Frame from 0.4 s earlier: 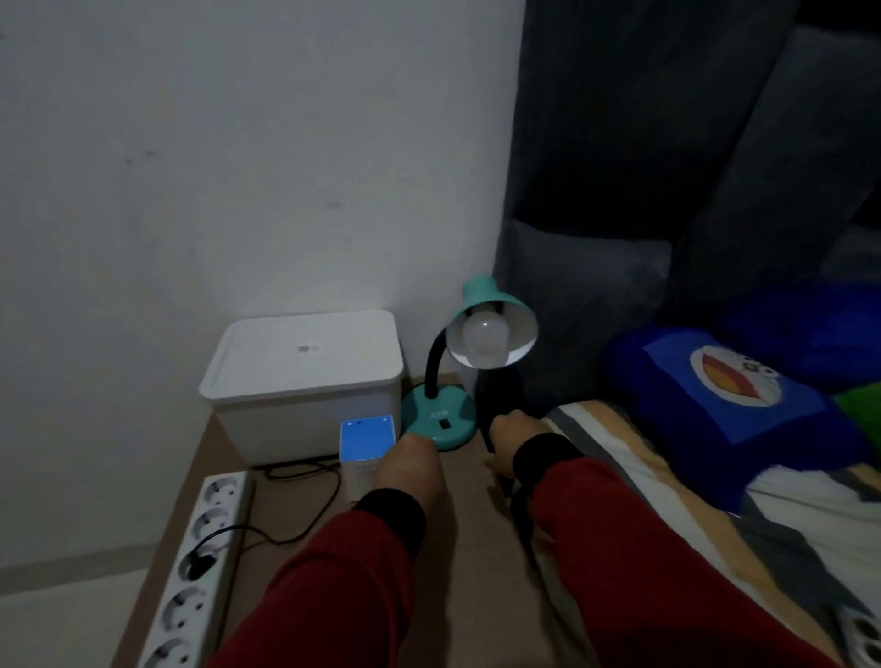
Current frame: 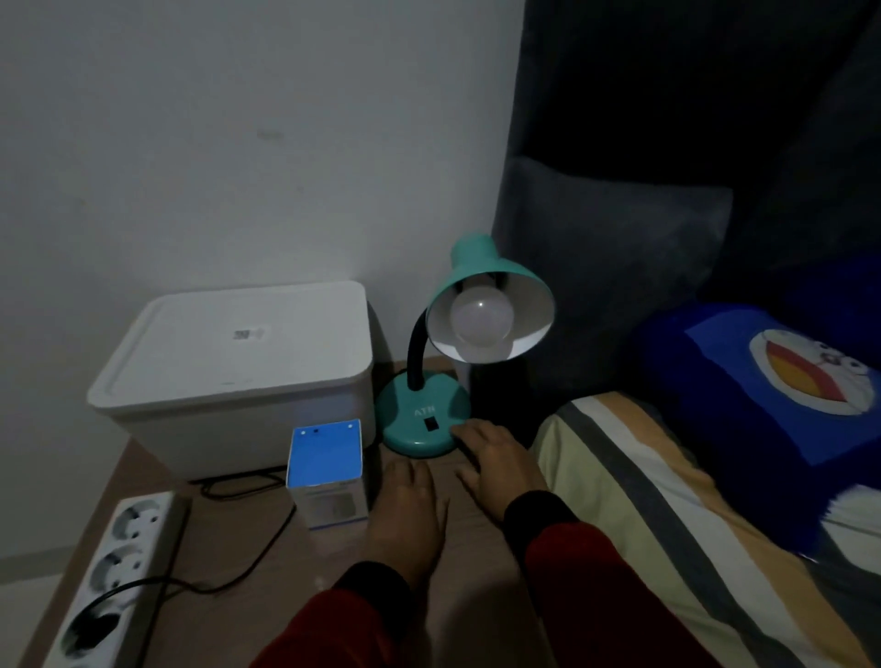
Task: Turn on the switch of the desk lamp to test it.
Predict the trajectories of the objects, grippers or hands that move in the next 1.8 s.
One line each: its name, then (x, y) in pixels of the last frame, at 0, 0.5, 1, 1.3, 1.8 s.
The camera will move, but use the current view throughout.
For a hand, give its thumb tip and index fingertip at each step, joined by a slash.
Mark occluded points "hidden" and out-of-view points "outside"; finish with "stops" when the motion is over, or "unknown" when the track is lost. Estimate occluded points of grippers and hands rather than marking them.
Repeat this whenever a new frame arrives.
left hand: (440, 490)/(422, 455) (433, 493)/(421, 463) (434, 499)/(410, 474) stops
right hand: (460, 462)/(450, 420) (439, 453)/(432, 421) (441, 457)/(440, 435) stops

